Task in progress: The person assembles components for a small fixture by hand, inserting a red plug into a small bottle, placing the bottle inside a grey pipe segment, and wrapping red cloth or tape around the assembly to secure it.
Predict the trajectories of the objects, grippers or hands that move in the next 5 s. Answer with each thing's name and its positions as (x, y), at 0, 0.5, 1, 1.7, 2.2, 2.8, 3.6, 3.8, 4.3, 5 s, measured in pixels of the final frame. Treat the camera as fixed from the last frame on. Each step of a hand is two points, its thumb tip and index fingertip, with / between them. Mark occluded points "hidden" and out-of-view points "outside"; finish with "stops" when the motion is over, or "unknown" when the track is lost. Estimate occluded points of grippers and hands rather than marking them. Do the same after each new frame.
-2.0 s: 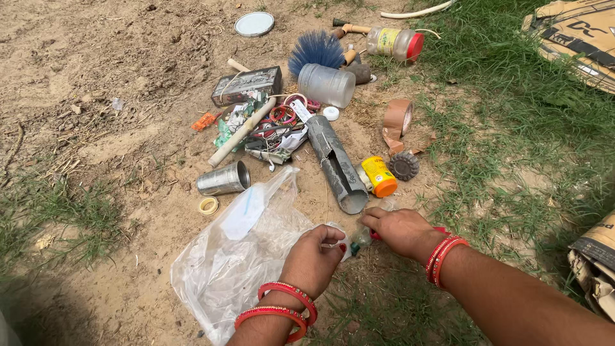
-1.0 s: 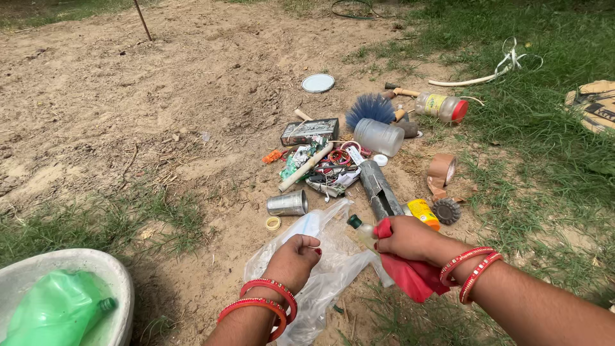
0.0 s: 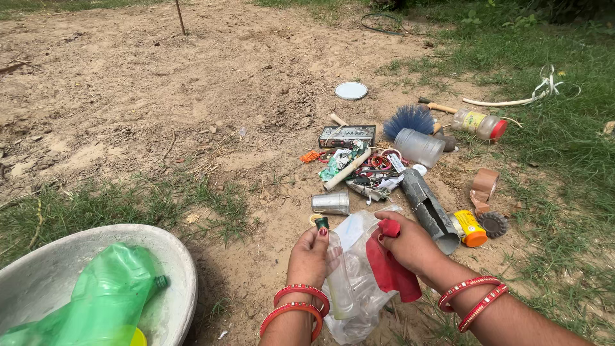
small clear bottle with green cap: (335, 271) (354, 242) (353, 250) (349, 268) (351, 257) (354, 263) (361, 254) (358, 251) (364, 248) (364, 292)
red cloth: (389, 264) (384, 261) (388, 266) (390, 270) (400, 266) (397, 265) (407, 267) (404, 268) (396, 269) (408, 277)
left hand: (324, 233)/(329, 230) (367, 250)/(351, 227) (354, 264)/(338, 246) (358, 287)/(347, 269) (372, 255)/(354, 251) (372, 273)/(354, 257) (377, 260)/(355, 238) (372, 256)/(357, 242) (370, 255)/(358, 245) (360, 244)/(377, 253)
right hand: (381, 240)/(377, 218) (358, 221)/(353, 228) (360, 232)/(357, 231) (361, 259)/(360, 253) (379, 229)/(375, 243) (379, 239)/(367, 236) (372, 240)/(369, 239) (377, 243)/(365, 234) (369, 239)/(360, 238) (382, 247)/(366, 231)

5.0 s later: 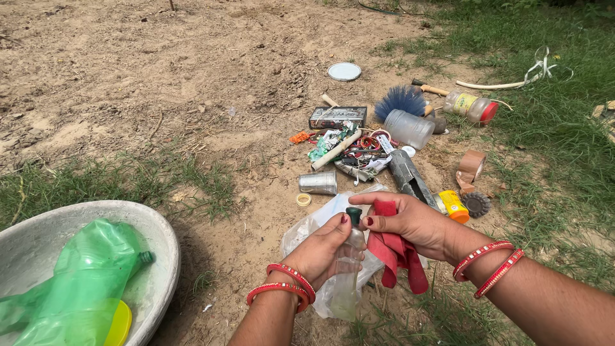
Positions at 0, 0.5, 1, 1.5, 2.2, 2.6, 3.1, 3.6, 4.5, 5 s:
small clear bottle with green cap: (349, 264) (352, 257) (342, 264) (344, 250) (313, 215) (327, 215) (359, 245) (355, 245) (343, 206) (342, 208)
red cloth: (392, 250) (374, 254) (385, 257) (372, 223) (328, 238) (338, 226) (354, 200) (363, 211) (367, 238) (357, 208)
left hand: (346, 217)/(363, 227) (343, 205)/(361, 239) (365, 244)/(358, 233) (340, 222)/(348, 211) (296, 201)/(310, 195) (302, 189)/(326, 185) (338, 213)/(351, 208) (350, 209)/(345, 207) (334, 220)/(335, 213) (331, 220)/(332, 210)
right hand: (367, 220)/(353, 205) (358, 207)/(350, 223) (368, 200)/(366, 217) (379, 178)/(376, 180) (323, 242)/(319, 218) (333, 231)/(320, 235) (353, 191)/(342, 203) (362, 196)/(352, 202) (353, 208)/(352, 203) (356, 209)/(353, 201)

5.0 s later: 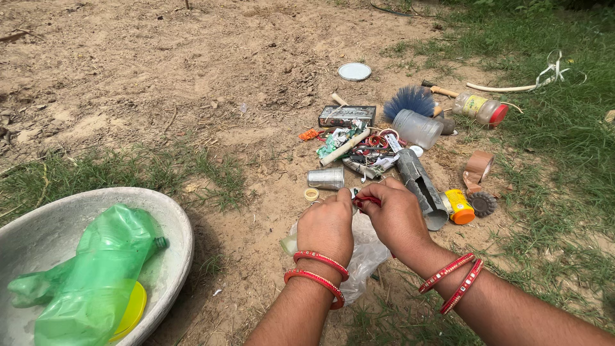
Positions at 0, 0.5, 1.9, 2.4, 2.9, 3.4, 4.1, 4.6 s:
small clear bottle with green cap: (351, 202) (354, 227) hidden (357, 218) (358, 211) (366, 207) (358, 245) (360, 241)
red cloth: (365, 203) (385, 223) (367, 242) (393, 225) (378, 234) (389, 220) (385, 223) (375, 196)
left hand: (339, 214)/(341, 204) (350, 194)/(365, 201) (355, 232)/(350, 219) (365, 223)/(364, 198) (354, 219)/(355, 193) (366, 213)/(361, 191) (366, 187)/(368, 195) (353, 185)/(370, 199)
right hand: (364, 203)/(361, 196) (379, 193)/(377, 187) (360, 218)/(357, 213) (394, 197)/(389, 191) (375, 201)/(374, 194) (382, 188)/(380, 184) (378, 189)/(376, 180) (393, 211)/(378, 203)

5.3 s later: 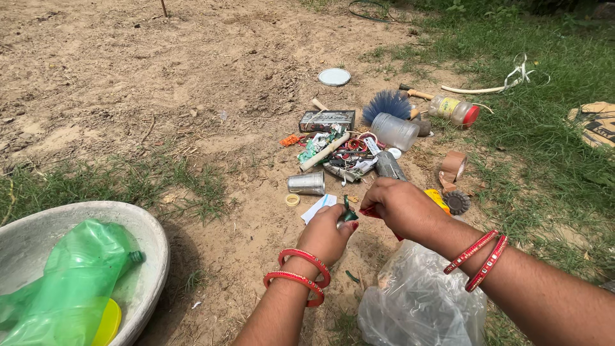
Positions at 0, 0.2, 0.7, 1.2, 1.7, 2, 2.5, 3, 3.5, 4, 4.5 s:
small clear bottle with green cap: (340, 225) (292, 252) (288, 246) (282, 246) (337, 202) (330, 240) (332, 241) (312, 226) (150, 268) (129, 320) (129, 320)
red cloth: (371, 211) (384, 221) (379, 237) (341, 204) (367, 233) (393, 237) (377, 245) (340, 238) (208, 270) (179, 294) (265, 243)
left hand: (354, 224)/(345, 213) (348, 230)/(347, 216) (336, 225)/(333, 216) (328, 222)/(326, 219) (348, 207)/(338, 198) (341, 201)/(343, 194) (334, 189)/(337, 180) (315, 193)/(304, 176) (123, 247)/(94, 247) (77, 339)/outside (197, 245)/(179, 241)
right hand: (372, 214)/(367, 209) (365, 194)/(362, 186) (351, 205)/(353, 207) (352, 208)/(343, 194) (361, 202)/(350, 191) (366, 201)/(361, 183) (338, 249)/(339, 173) (317, 239)/(309, 171) (196, 246)/(186, 233) (176, 277)/(159, 270) (258, 227)/(249, 220)

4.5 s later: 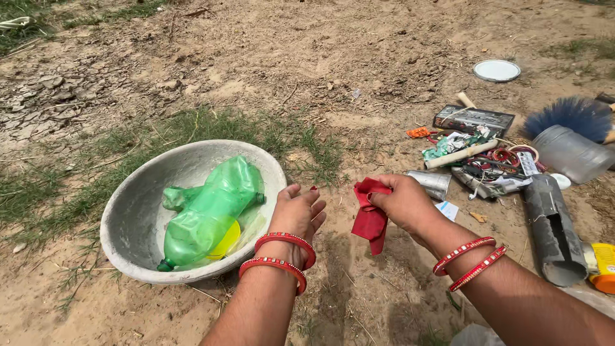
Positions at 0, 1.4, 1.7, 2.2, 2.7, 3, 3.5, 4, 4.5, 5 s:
red cloth: (371, 213) outside outside outside (588, 293) outside outside outside (464, 159) (445, 176)
yellow jar with orange lid: (603, 266) (603, 266) (603, 266) (608, 243) (597, 243) outside (572, 224) (517, 232) (450, 194) (428, 164)
left hand: (314, 193)/(299, 186) (549, 283)/(548, 278) (565, 276)/(561, 273) (570, 249)/(565, 249) (564, 244)/(560, 245) (555, 241)/(550, 240) (565, 244)/(553, 207) (518, 259)/(495, 189) (449, 168)/(432, 173) (423, 144)/(417, 158)
right hand: (370, 197)/(362, 188) outside outside (600, 262)/outside (584, 259)/outside (608, 269)/outside (600, 251)/(585, 204) (545, 239)/(507, 204) (470, 178)/(478, 150) (441, 201)/(450, 171)

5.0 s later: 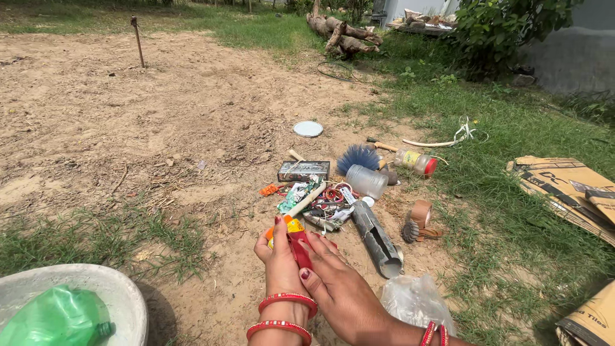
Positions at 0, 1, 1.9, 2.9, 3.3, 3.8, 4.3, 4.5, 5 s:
red cloth: (301, 248) (323, 239) (343, 240) (317, 232) (346, 263) (341, 238) (362, 262) (359, 269) (345, 260)
yellow jar with orange lid: (285, 235) (312, 253) (307, 251) (323, 256) (327, 258) (330, 253) (336, 258) (343, 268) (338, 280)
left hand: (276, 222)/(276, 232) (305, 231)/(309, 233) (326, 249)/(296, 233) (327, 254)/(317, 237) (325, 270)/(328, 232) (331, 272)/(322, 231) (336, 283)/(326, 240) (333, 290)/(337, 247) (341, 310)/(330, 272)
right hand: (304, 273)/(303, 241) (322, 274)/(325, 239) (339, 257)/(336, 246) (333, 255)/(319, 229) (345, 235)/(336, 250) (349, 244)/(345, 238) (347, 240)/(348, 240) (343, 256)/(340, 257) (351, 292)/(334, 256)

